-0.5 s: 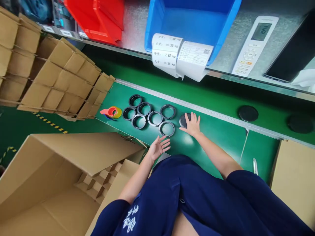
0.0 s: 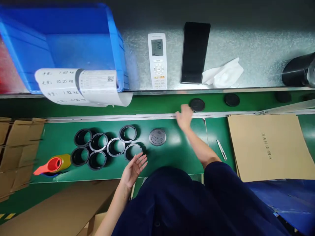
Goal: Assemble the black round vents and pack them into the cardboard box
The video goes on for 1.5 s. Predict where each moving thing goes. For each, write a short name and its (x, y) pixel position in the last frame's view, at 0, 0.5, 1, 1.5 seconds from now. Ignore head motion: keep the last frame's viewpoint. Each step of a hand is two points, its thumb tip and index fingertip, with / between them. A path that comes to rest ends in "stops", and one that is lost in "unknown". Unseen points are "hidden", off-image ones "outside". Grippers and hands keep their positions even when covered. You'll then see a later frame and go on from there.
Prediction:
black round vent: (197, 105) (177, 113) (144, 158) (142, 170)
left hand: (137, 156)/(143, 153) (156, 147)/(156, 142) (118, 168)/(140, 154) (107, 190)/(139, 169)
right hand: (177, 114)/(181, 107) (179, 116)/(185, 123) (153, 167)/(146, 157) (147, 172)/(138, 169)

